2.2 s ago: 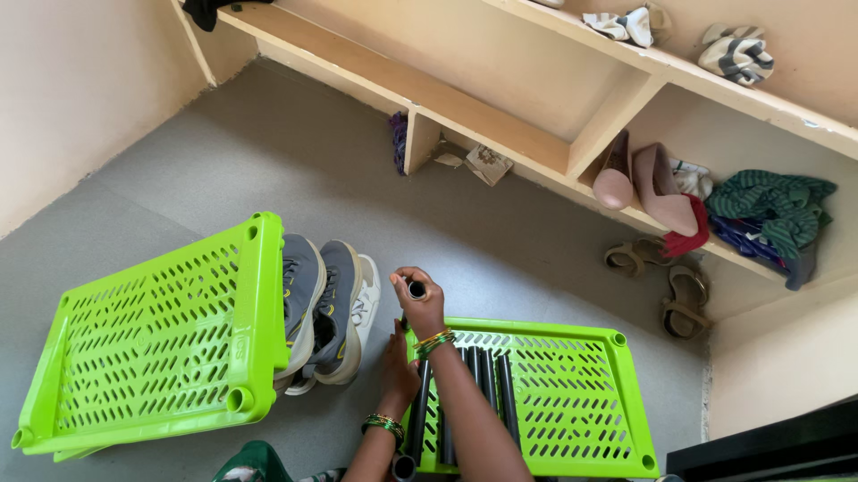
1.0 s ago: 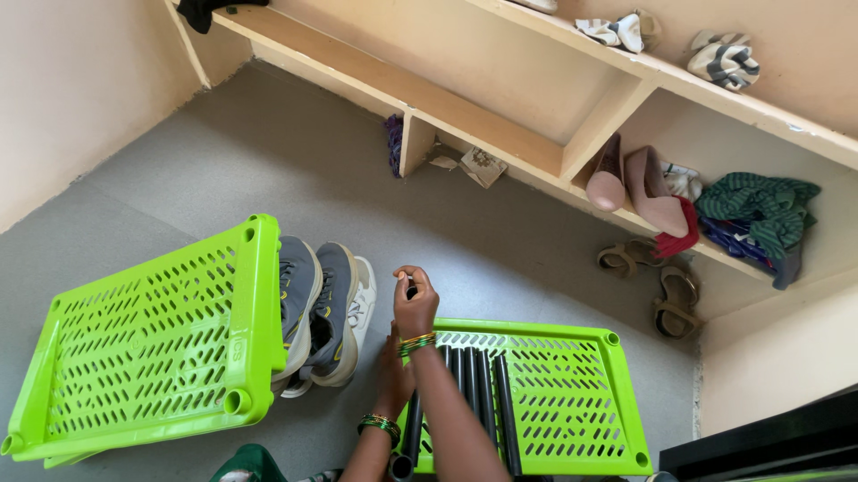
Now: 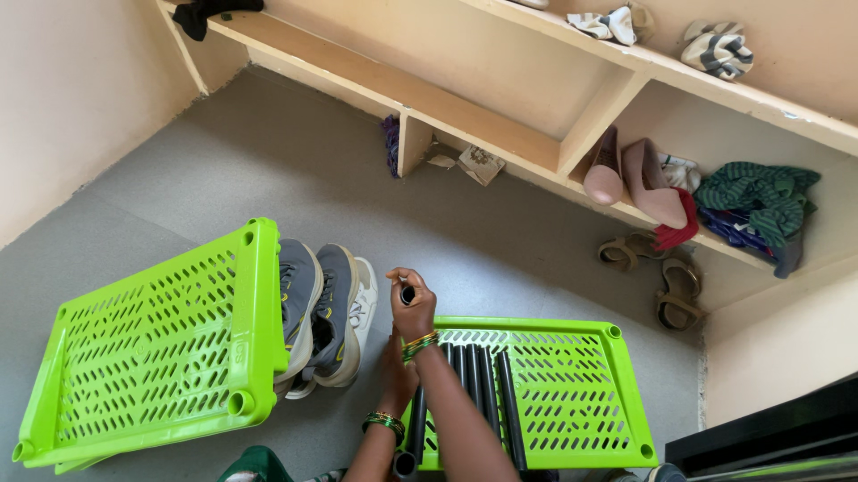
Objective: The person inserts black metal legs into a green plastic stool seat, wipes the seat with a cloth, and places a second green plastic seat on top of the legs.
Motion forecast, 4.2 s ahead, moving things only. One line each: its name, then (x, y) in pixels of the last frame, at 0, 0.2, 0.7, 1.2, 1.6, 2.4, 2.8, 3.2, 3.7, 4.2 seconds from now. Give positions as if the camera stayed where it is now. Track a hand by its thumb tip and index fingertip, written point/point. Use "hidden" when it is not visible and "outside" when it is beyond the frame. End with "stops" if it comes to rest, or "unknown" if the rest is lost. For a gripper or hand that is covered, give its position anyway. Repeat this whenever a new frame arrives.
green perforated plastic seat: (526, 394) (526, 394) (526, 394) (526, 394) (526, 394) (526, 394) (526, 394) (515, 381) (513, 352) (509, 346)
black metal leg tube: (406, 305) (408, 301) (406, 306) (408, 305) (409, 307) (407, 306) (432, 243) stops
left hand: (413, 359)/(395, 322) (416, 360)/(398, 322) (414, 359)/(392, 319) (413, 360)/(395, 323) (413, 360)/(394, 322) (410, 363)/(397, 324) (406, 358)/(384, 328) (394, 352)/(395, 353) (378, 375)/(380, 374) (437, 377)/(436, 381)
right hand: (393, 281)/(390, 275) (398, 273)/(396, 265) (396, 314)/(372, 310) (393, 294)/(388, 291) (381, 309)/(376, 280) (383, 282)/(395, 272) (426, 466)/(426, 374) (425, 453)/(430, 392) (415, 390)/(433, 339) (552, 383)/(561, 371)

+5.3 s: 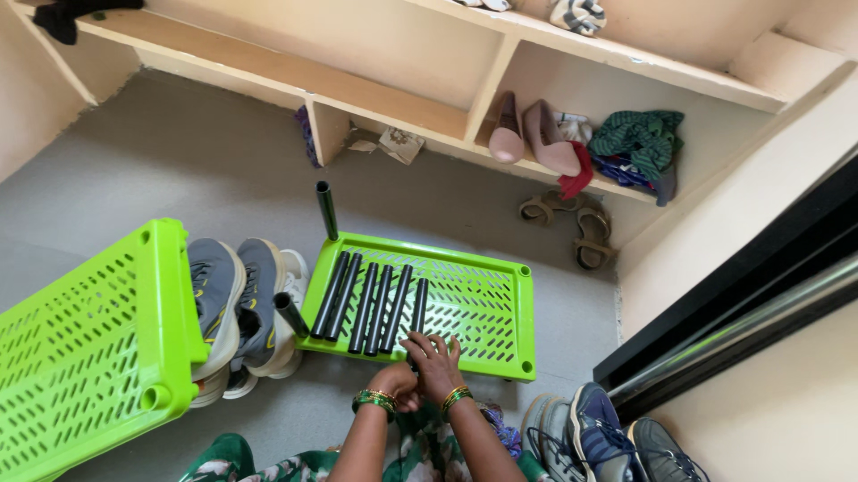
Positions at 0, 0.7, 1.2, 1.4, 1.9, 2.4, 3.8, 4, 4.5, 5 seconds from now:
green perforated plastic seat: (420, 305) (420, 305) (420, 305) (420, 306) (419, 337) (423, 346) stops
black metal leg tube: (418, 319) (552, 305) (596, 302) (600, 303) (635, 318) (662, 322) (691, 301) (681, 296) (683, 295) (717, 291)
left hand: (421, 384)/(423, 396) (455, 290)/(448, 278) (476, 342)/(465, 316) (466, 385)/(460, 339) (465, 413)/(455, 373) (512, 437)/(509, 372) (514, 390)/(548, 358) stops
right hand: (416, 379)/(406, 346) (543, 304)/(529, 298) (541, 302)/(556, 293) (549, 305)/(565, 298) (584, 320)/(605, 312) (578, 322)/(596, 311) (562, 316)/(572, 304) (557, 309)/(573, 298) (561, 281)/(563, 282) (561, 288)/(582, 272)

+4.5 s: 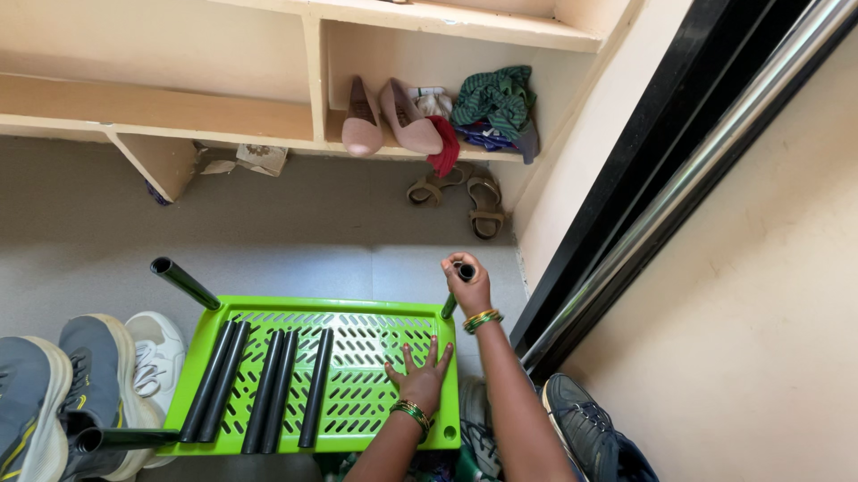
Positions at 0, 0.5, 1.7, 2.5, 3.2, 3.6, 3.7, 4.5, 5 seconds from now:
black metal leg tube: (457, 288) (455, 289) (436, 273) (432, 278) (433, 277) (435, 278) (436, 277) (426, 280) (422, 278)
right hand: (444, 264)/(447, 264) (439, 273)/(456, 252) (445, 251)/(446, 249) (435, 256)/(434, 256) (429, 284)/(427, 275) (438, 263)/(437, 257) (444, 263)/(442, 255) (438, 273)/(432, 279) (432, 277)/(433, 250)

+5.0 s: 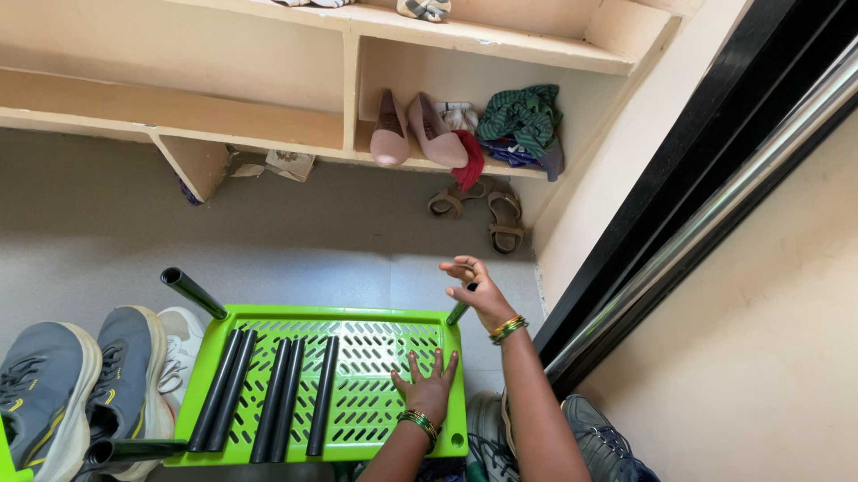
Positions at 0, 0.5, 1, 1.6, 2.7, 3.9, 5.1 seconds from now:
black metal leg tube: (461, 304) (462, 302) (435, 271) stops
black metal leg tube: (323, 395) (323, 395) (323, 395) (320, 367) (391, 340) (475, 373) (470, 372)
left hand: (429, 398)/(455, 351) (439, 414)/(450, 357) (366, 394)/(370, 361) (334, 394)/(311, 369) (391, 355)/(371, 330) (437, 393)/(444, 375) (413, 404)/(434, 379)
right hand: (451, 291)/(453, 263) (451, 278)/(459, 273) (433, 348)/(476, 333) (441, 337)/(457, 317) (381, 345)/(383, 330) (478, 378)/(471, 368) (462, 380)/(464, 372)

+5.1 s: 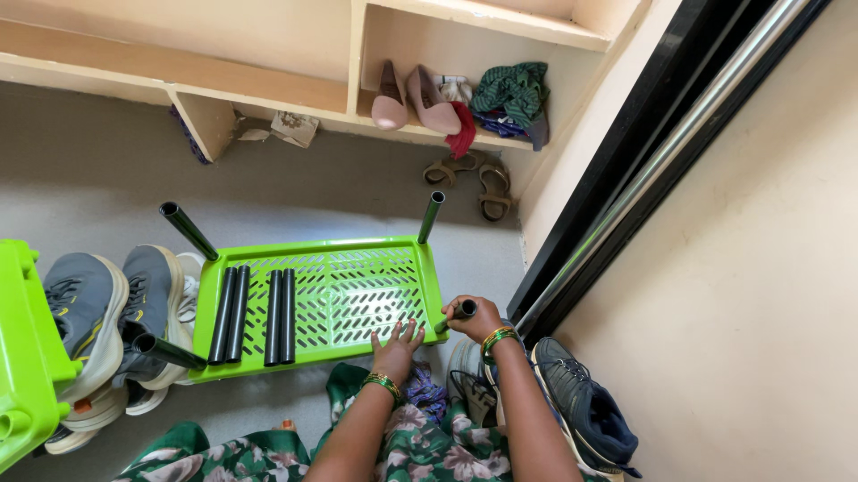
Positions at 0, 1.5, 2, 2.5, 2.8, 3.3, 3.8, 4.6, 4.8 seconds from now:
right hand: (449, 323)/(451, 316) (446, 316)/(439, 289) (439, 298)/(435, 301) (430, 308)/(428, 289) (442, 286)/(444, 288) (428, 304)/(432, 281) (438, 290)/(433, 288) (437, 293)/(461, 274) (438, 304)/(463, 282)

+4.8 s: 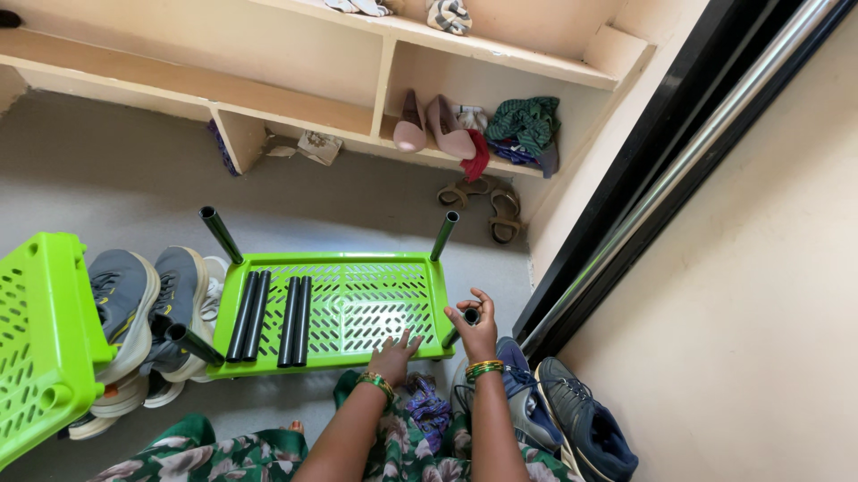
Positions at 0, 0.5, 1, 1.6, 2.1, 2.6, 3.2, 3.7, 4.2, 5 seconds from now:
green perforated plastic seat: (335, 311) (335, 311) (335, 311) (338, 310) (343, 309) (343, 303) (355, 295) (359, 294) (349, 300) (349, 296)
left hand: (403, 364)/(421, 336) (434, 351)/(455, 310) (392, 364)/(392, 338) (353, 361)/(350, 335) (315, 365)/(311, 353) (280, 360)/(267, 352) (300, 343)/(284, 329) (374, 344)/(333, 351) (426, 357)/(422, 328) (429, 358)/(435, 331)
right hand: (448, 310)/(473, 290) (467, 325)/(478, 305) (460, 336)/(465, 312) (410, 326)/(423, 317) (363, 353)/(369, 340) (372, 374)/(372, 343) (394, 366)/(394, 340) (401, 365)/(401, 344) (472, 326)/(500, 287) (463, 305)/(464, 303)

